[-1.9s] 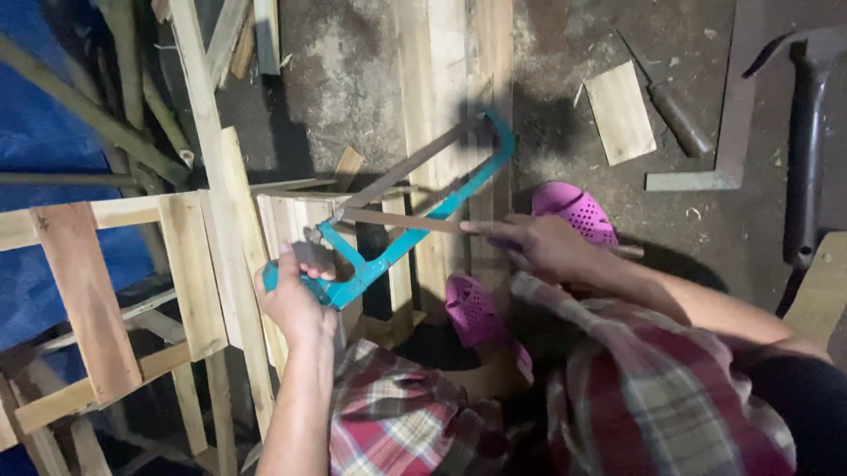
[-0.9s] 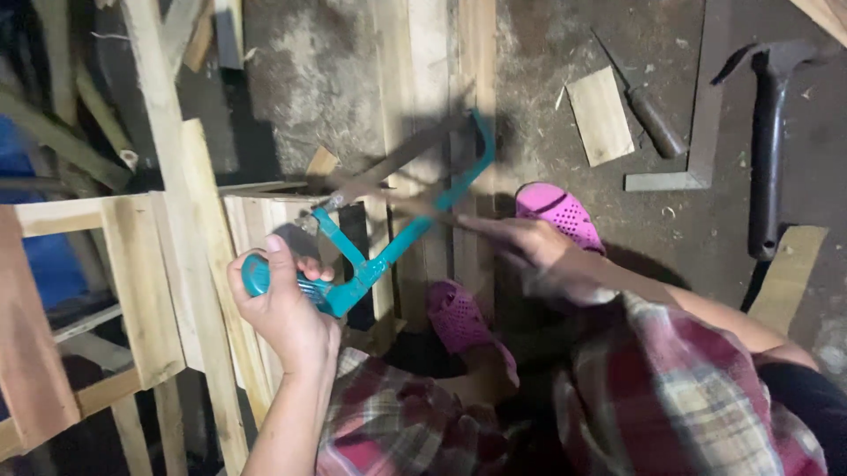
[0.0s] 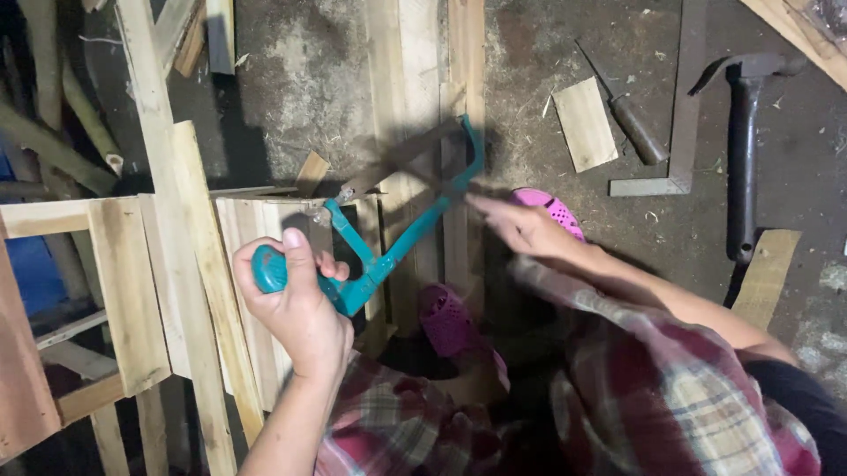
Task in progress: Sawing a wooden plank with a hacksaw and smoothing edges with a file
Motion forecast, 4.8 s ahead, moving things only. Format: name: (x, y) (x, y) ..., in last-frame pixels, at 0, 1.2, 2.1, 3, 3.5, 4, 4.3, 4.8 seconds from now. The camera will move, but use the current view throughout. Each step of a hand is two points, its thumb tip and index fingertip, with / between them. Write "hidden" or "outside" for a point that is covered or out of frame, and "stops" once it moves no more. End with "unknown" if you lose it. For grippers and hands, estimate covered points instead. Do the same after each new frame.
teal hacksaw: (414, 230) (388, 257) (400, 265) (566, 209) (559, 116) stops
large flat file with long wooden handle: (450, 192) (519, 145) (673, 87) stops
small thin file with wooden handle: (622, 108) (622, 108) (622, 108) (622, 108) (622, 108) (622, 108) (622, 108) (598, 93)
left hand: (283, 225)/(278, 242) (276, 265)/(271, 273) (291, 351)/(300, 334) (487, 462)/(441, 383) outside outside/(461, 455) (471, 467)/(468, 395) (463, 409)/(480, 380)
right hand: (494, 234)/(480, 201) (536, 218)/(533, 198) (531, 313)/(508, 309) (540, 246)/(536, 238) (572, 185)/(572, 168) (647, 181)/(650, 166) (663, 162)/(684, 151) (609, 128)/(622, 104)

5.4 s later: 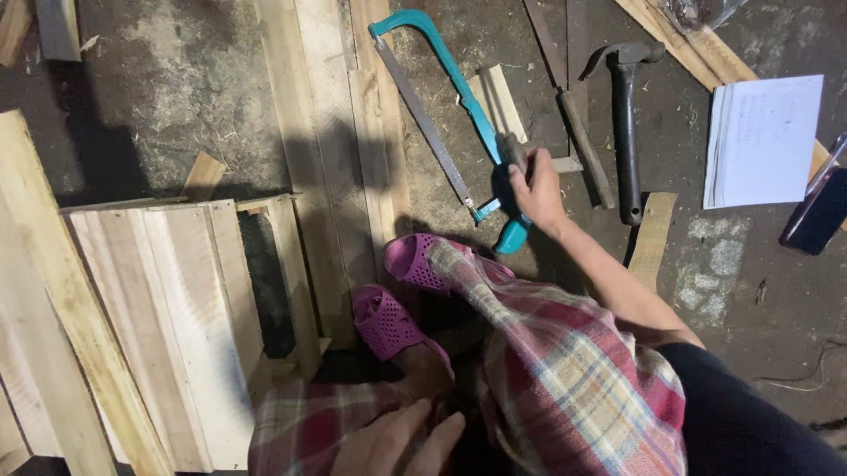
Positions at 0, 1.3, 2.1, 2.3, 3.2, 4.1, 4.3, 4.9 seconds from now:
large flat file with long wooden handle: (565, 98) (432, 132) (393, 192) (389, 202) stops
small thin file with wooden handle: (510, 143) (440, 178) (433, 181) (427, 184) (400, 203) (418, 186) (412, 187) (402, 190)
left hand: (453, 460)/(459, 420) (412, 291)/(404, 263) (382, 246)/(401, 250) (379, 253)/(398, 267) stops
right hand: (515, 168)/(524, 161) (451, 232)/(464, 221) (431, 217)/(445, 192) (447, 218)/(431, 188) (398, 224)/(386, 210) (419, 211)/(402, 188) (418, 219)/(404, 196) (424, 212)/(393, 194)

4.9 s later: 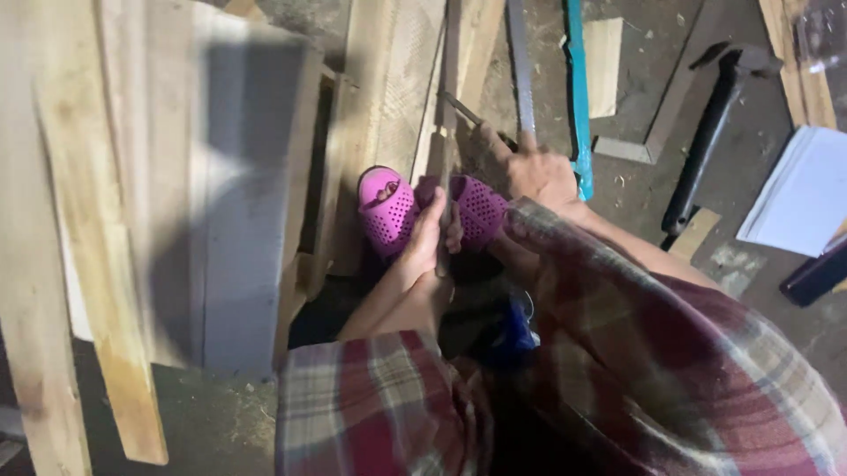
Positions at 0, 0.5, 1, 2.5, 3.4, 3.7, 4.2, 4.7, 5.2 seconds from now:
small thin file with wooden handle: (484, 128) (486, 86) (497, 70) (484, 81) (486, 56) (479, 137) (486, 52) (479, 118) (462, 126)
right hand: (518, 160)/(488, 128) (510, 117)/(485, 100) (523, 104)/(497, 60) (506, 108)/(475, 65) (508, 86)/(484, 42) (517, 178)/(481, 134) (505, 86)/(490, 74) (506, 139)/(473, 109) (476, 152)/(463, 133)

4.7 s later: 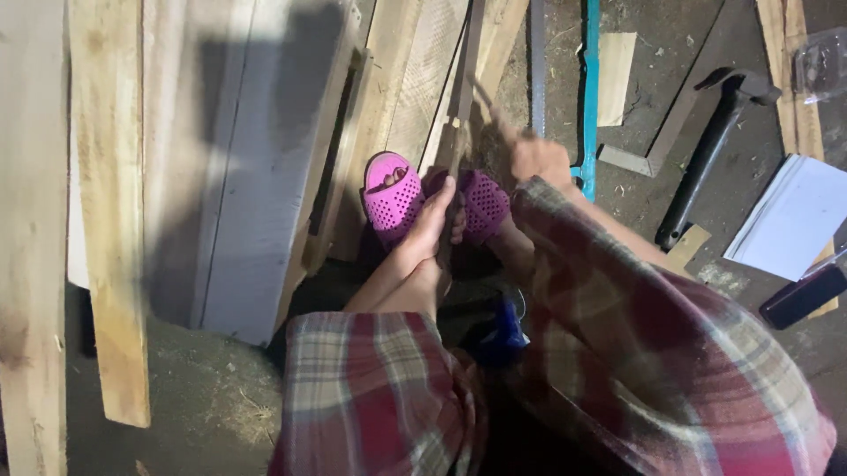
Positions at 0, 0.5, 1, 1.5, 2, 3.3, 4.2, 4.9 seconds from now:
small thin file with wooden handle: (502, 123) (484, 129) (507, 53) (500, 138) (502, 135) (482, 75) (478, 127) (479, 116)
left hand: (448, 181)/(459, 206) (447, 180)/(456, 203) (448, 178)/(458, 203) (450, 181)/(459, 197) (459, 186)/(465, 189) (446, 179)/(456, 190) (451, 176)/(458, 179) (450, 177)/(455, 178)
right hand: (526, 147)/(496, 113) (496, 156)/(484, 136) (520, 90)/(509, 71) (508, 178)/(500, 135) (508, 166)/(509, 149) (494, 89)/(474, 51) (510, 155)/(477, 142) (491, 134)/(468, 96)

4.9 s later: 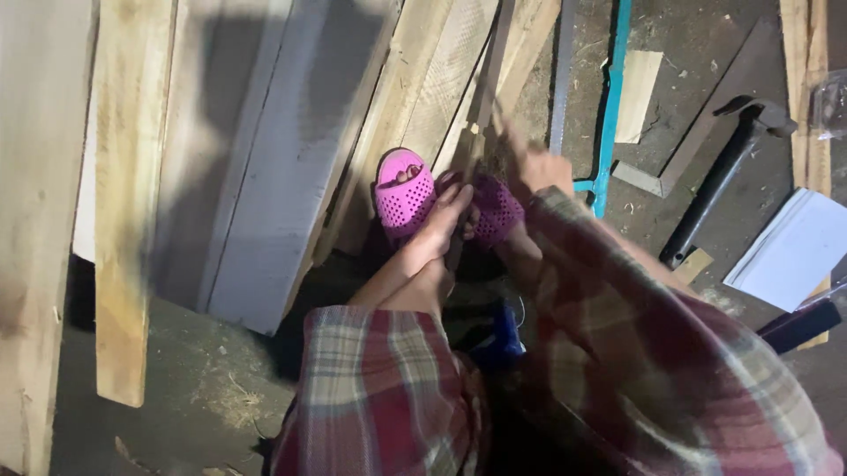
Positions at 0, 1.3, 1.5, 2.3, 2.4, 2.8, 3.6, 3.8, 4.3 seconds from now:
small thin file with wooden handle: (511, 132) (525, 49) (521, 101) (527, 103) (511, 135) (514, 66) (512, 49) (514, 115) (519, 65)
right hand: (520, 151)/(503, 110) (549, 88)/(528, 36) (525, 123)/(523, 87) (515, 142)/(517, 98) (508, 176)/(511, 138) (538, 99)/(517, 52) (532, 90)/(517, 44) (519, 140)/(510, 99) (535, 96)/(526, 57)

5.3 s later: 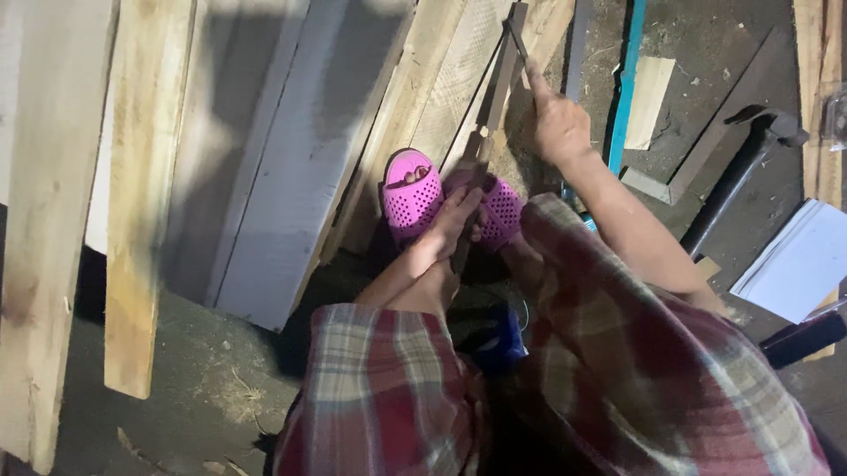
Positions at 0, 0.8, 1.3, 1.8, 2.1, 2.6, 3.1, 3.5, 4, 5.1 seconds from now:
small thin file with wooden handle: (531, 67) (534, 132) (526, 84) (530, 124) (534, 72) (534, 78) (522, 152) (533, 75) (527, 161) (543, 86)
right hand: (544, 101)/(535, 57) (534, 174)/(534, 130) (541, 120)/(529, 74) (547, 161)/(527, 105) (552, 101)/(537, 55) (548, 113)/(529, 69) (521, 163)/(526, 156) (552, 113)/(533, 65) (539, 208)/(526, 172) (544, 119)/(548, 74)

